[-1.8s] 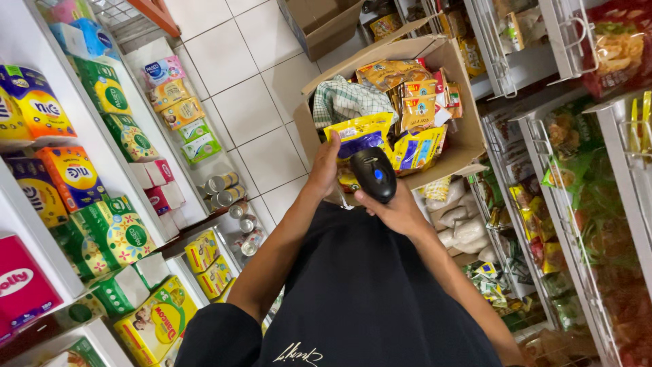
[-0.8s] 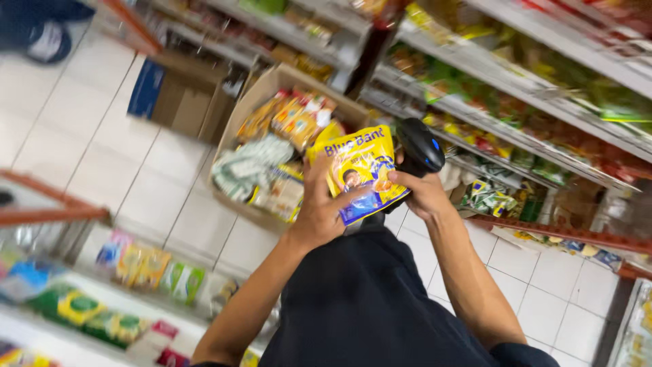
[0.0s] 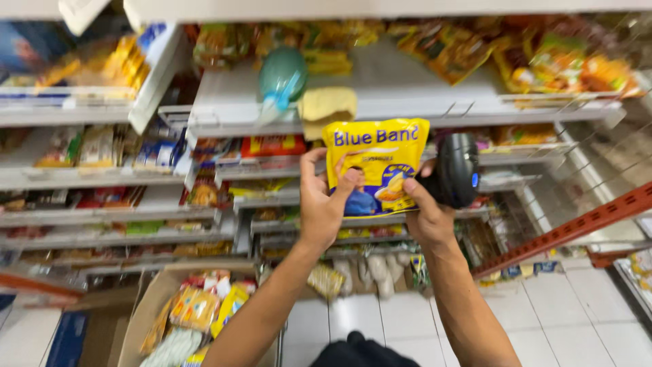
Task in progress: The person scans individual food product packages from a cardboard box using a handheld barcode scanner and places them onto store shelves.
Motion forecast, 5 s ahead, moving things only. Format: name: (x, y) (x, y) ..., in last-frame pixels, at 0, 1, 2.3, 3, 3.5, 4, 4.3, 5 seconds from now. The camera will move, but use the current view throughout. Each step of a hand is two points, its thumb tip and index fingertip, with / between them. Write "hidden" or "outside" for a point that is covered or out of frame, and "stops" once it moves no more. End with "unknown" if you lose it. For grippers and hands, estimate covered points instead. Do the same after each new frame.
black handheld barcode scanner: (456, 170) outside (303, 170) (300, 231) (298, 230) (314, 199) (334, 199) (346, 189)
yellow Blue Band margarine pouch: (374, 167) outside hidden hidden hidden hidden hidden hidden
yellow Blue Band margarine pouch: (231, 308) (231, 308) (231, 308) (269, 232) (258, 237) (269, 218) (280, 208) (295, 198)
left hand: (352, 175)/(334, 156) outside (283, 215)/(284, 212) (272, 249)/(255, 255) (244, 258)/(250, 252) (286, 235)/(283, 228) (303, 230)/(296, 221) (308, 218)/(305, 211)
right hand: (407, 185)/(425, 174) outside (294, 195)/(286, 184) (294, 242)/(292, 238) (289, 245)/(289, 240) (300, 224)/(303, 216) (315, 224)/(322, 211) (328, 217)/(333, 202)

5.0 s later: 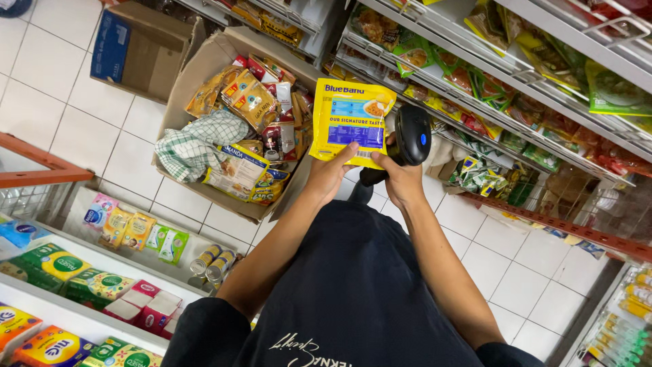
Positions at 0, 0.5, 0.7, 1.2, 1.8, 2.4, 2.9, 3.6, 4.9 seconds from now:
black handheld barcode scanner: (412, 136) (392, 147) (373, 166) (383, 165) (512, 148) outside hidden outside (327, 152)
yellow Blue Band margarine pouch: (351, 123) (318, 104) (312, 104) (328, 108) (452, 127) outside hidden hidden hidden
yellow Amanda margarine pouch: (236, 170) (236, 170) (236, 170) (236, 170) (236, 170) hidden hidden hidden (263, 168)
left hand: (353, 146)/(353, 134) (334, 134)/(329, 120) (331, 134)/(327, 120) (342, 142)/(338, 131) (398, 162)/(415, 151) outside unknown
right hand: (374, 157)/(388, 142) (367, 164)/(370, 158) (351, 187)/(356, 186) (358, 182)/(362, 173) (457, 167)/(471, 123) outside unknown

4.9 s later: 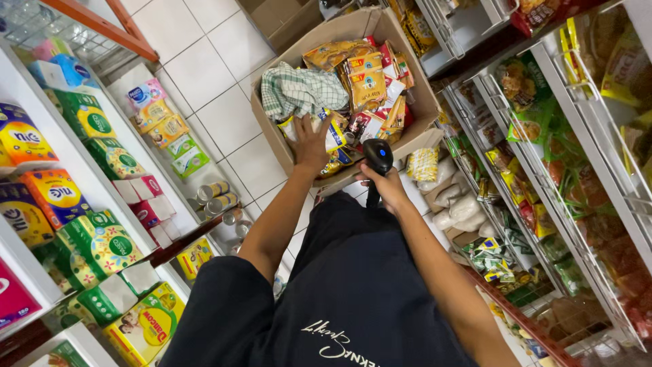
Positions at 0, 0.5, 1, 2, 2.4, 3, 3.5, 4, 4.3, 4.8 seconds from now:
black handheld barcode scanner: (378, 156) (381, 152) (435, 162) (465, 179) (465, 182) (461, 185) (464, 181) (419, 196) (424, 202) (522, 244)
yellow Amanda margarine pouch: (314, 133) (317, 124) (383, 144) (418, 156) (421, 143) (423, 143) (424, 143) (405, 106) (409, 111) (514, 196)
left hand: (325, 155)/(330, 114) (315, 132)/(311, 118) (372, 144)/(351, 114) (401, 168)/(414, 147) (386, 148)/(386, 119) (409, 172)/(410, 157) (405, 170)/(409, 157) (396, 139)/(400, 128) (400, 146)/(402, 131) (462, 209)/(492, 198)
right hand: (365, 168)/(363, 165) (364, 163)/(365, 157) (396, 165)/(410, 156) (432, 177)/(443, 171) (428, 181)/(445, 175) (424, 178)/(434, 178) (430, 174)/(442, 173) (392, 204)/(395, 205) (395, 209)/(398, 210) (466, 228)/(510, 214)

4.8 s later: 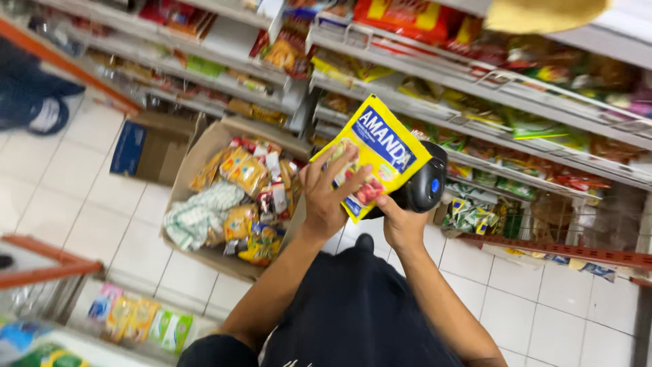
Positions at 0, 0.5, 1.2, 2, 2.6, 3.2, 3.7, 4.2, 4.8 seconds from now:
black handheld barcode scanner: (424, 179) (561, 167) outside outside (480, 62) (344, 168) (344, 177) (342, 177) (355, 174)
yellow Amanda margarine pouch: (371, 157) (465, 154) outside outside hidden hidden hidden hidden hidden
yellow Blue Band 5in1 pouch: (261, 244) (261, 244) (261, 244) (261, 244) (261, 244) (261, 244) (261, 244) (293, 199) (286, 173)
green and white checked cloth: (202, 215) (202, 215) (202, 215) (202, 215) (202, 215) (202, 215) (231, 176) stops
left hand: (361, 189)/(365, 168) (409, 193)/(430, 194) outside outside (422, 71)/(427, 47) (287, 198)/(281, 191) (272, 195)/(265, 180) (310, 218)/(290, 201) (304, 193)/(295, 177)
right hand: (378, 199)/(402, 166) (497, 181)/(511, 153) outside outside (426, 68)/(447, 33) (334, 185)/(338, 181) (333, 193)/(336, 190) (330, 193)/(332, 191) (342, 186)/(344, 182)

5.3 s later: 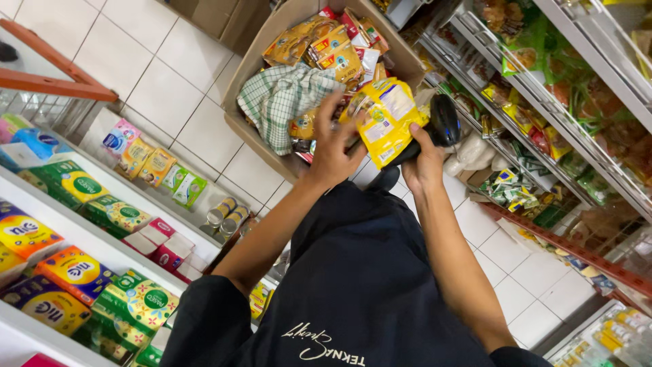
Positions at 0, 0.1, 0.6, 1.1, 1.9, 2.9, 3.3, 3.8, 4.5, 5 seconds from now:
black handheld barcode scanner: (443, 120) (449, 124) (438, 126) (427, 118) (388, 171) (468, 172) (572, 199) outside hidden hidden
yellow Blue Band 5in1 pouch: (386, 120) (391, 119) (374, 123) (365, 113) (355, 94) (406, 107) (516, 166) outside hidden hidden
left hand: (363, 141)/(359, 117) (348, 128)/(336, 104) (367, 135)/(374, 130) (373, 143)/(372, 131) (351, 115)/(358, 111) (402, 153)/(397, 129) (496, 221)/(544, 184) outside unknown
right hand: (413, 125)/(419, 113) (418, 127)/(421, 115) (403, 131)/(415, 117) (385, 135)/(400, 114) (376, 196)/(386, 185) (431, 170)/(447, 158) (512, 198)/(542, 160) outside unknown

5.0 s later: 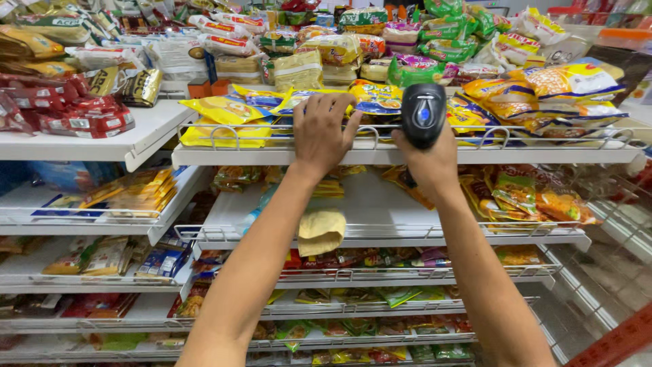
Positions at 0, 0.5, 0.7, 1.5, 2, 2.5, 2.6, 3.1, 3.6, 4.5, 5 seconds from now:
black handheld barcode scanner: (423, 114) (381, 128) (366, 155) outside outside outside outside outside outside outside outside
left hand: (359, 114)/(351, 104) (357, 125)/(351, 107) (328, 167)/(327, 150) outside outside outside outside outside outside outside outside
right hand: (395, 134)/(412, 115) (368, 144)/(388, 110) (342, 171)/(364, 144) outside outside outside outside outside outside outside outside

